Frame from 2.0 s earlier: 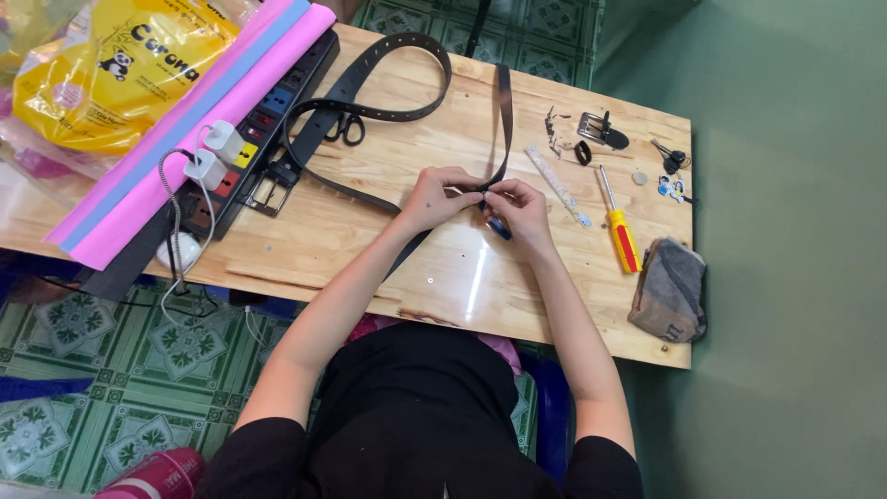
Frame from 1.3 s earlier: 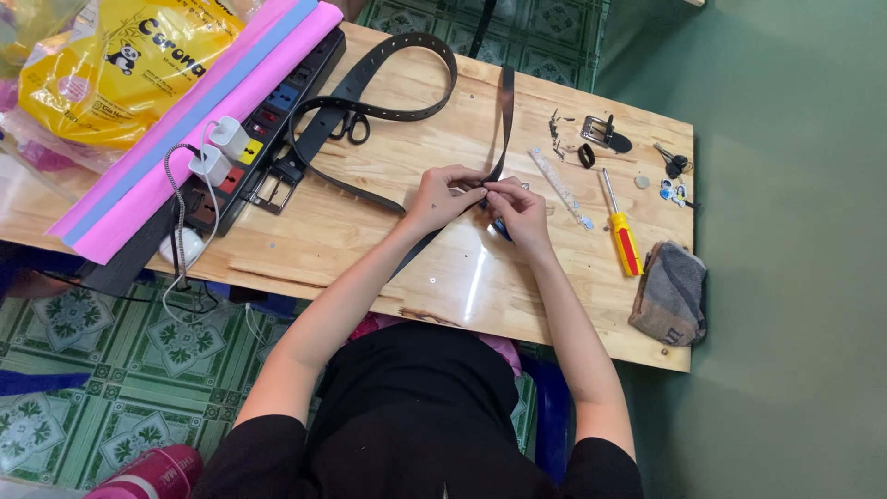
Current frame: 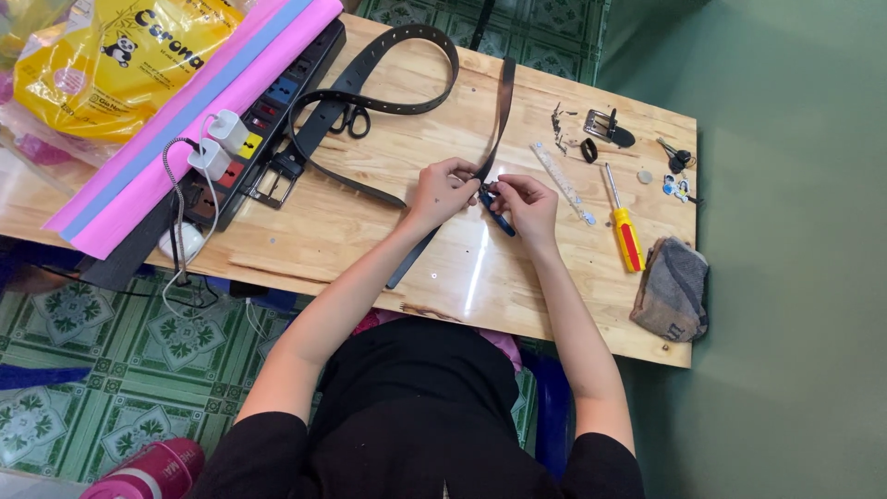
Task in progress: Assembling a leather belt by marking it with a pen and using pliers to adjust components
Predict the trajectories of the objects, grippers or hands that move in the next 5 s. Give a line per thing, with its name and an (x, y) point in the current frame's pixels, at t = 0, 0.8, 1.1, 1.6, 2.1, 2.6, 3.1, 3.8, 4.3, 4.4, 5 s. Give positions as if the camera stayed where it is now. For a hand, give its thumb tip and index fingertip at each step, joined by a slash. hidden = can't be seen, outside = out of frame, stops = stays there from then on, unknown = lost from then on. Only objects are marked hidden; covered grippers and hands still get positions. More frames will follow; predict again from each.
left hand: (476, 183)/(479, 173) (479, 186)/(477, 187) (477, 180)/(482, 182) (474, 175)/(482, 183) (475, 178)/(486, 187) (482, 196)/(483, 186) (483, 194)/(486, 190) (487, 194)/(491, 179) (488, 197)/(491, 182) (487, 196)/(490, 182) (481, 197)/(487, 182)

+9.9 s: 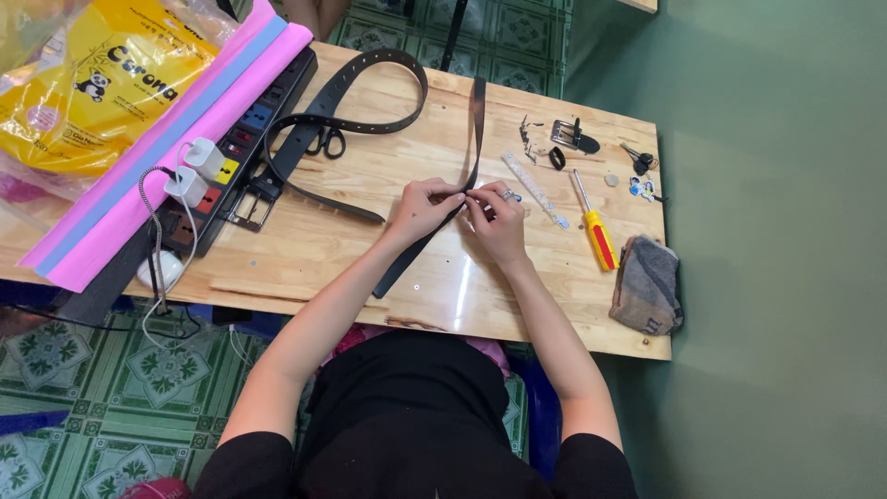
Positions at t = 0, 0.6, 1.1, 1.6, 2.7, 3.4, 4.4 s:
blue-handled pliers: (513, 197) (513, 197) (513, 197) (499, 209) stops

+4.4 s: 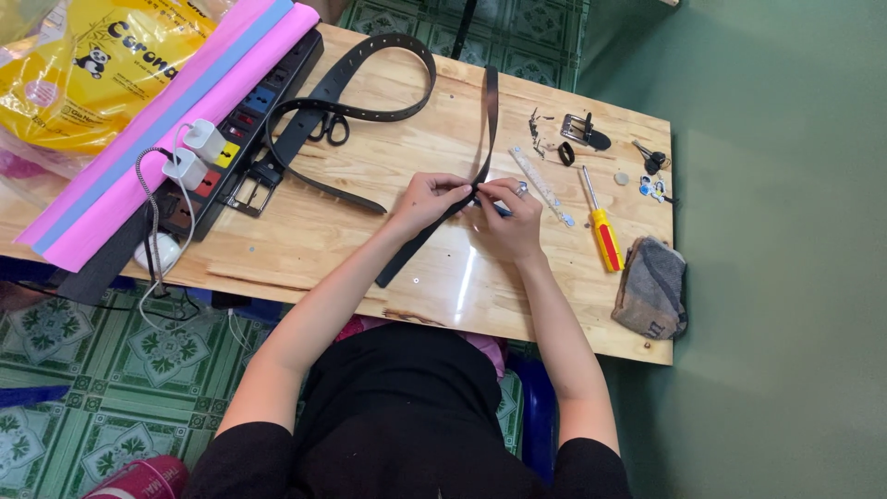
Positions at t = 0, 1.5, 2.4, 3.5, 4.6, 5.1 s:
left hand: (467, 190)/(471, 183) (464, 177)/(456, 170) (471, 196)/(462, 169) (469, 204)/(468, 182) stops

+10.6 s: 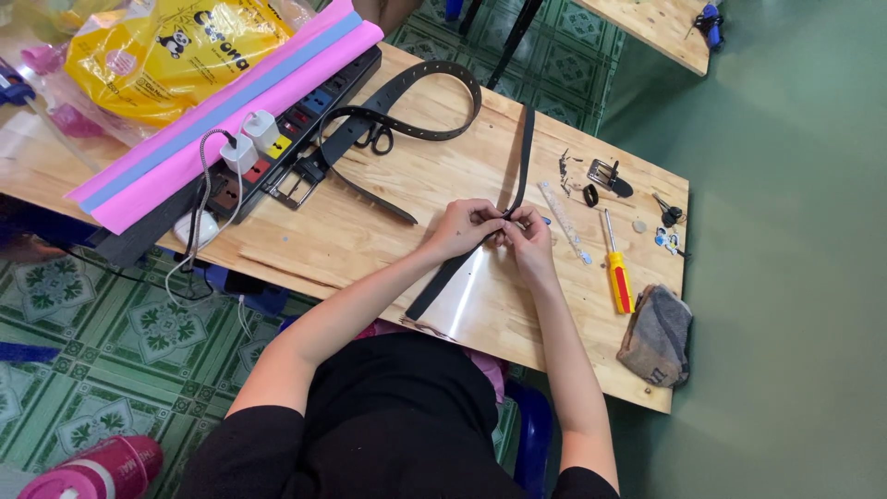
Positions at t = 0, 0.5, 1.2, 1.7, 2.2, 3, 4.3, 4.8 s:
left hand: (507, 225)/(507, 218) (503, 223)/(506, 210) (499, 221)/(505, 209) (494, 219)/(500, 209) (493, 219)/(502, 213) (490, 219)/(503, 213) (496, 212)/(503, 201) (491, 205)/(497, 193)
right hand: (504, 223)/(512, 216) (502, 223)/(512, 223) (501, 221)/(522, 237) (497, 222)/(513, 237) (499, 221)/(513, 237) (499, 218)/(510, 238) (502, 212)/(502, 205) (526, 209)/(524, 207)

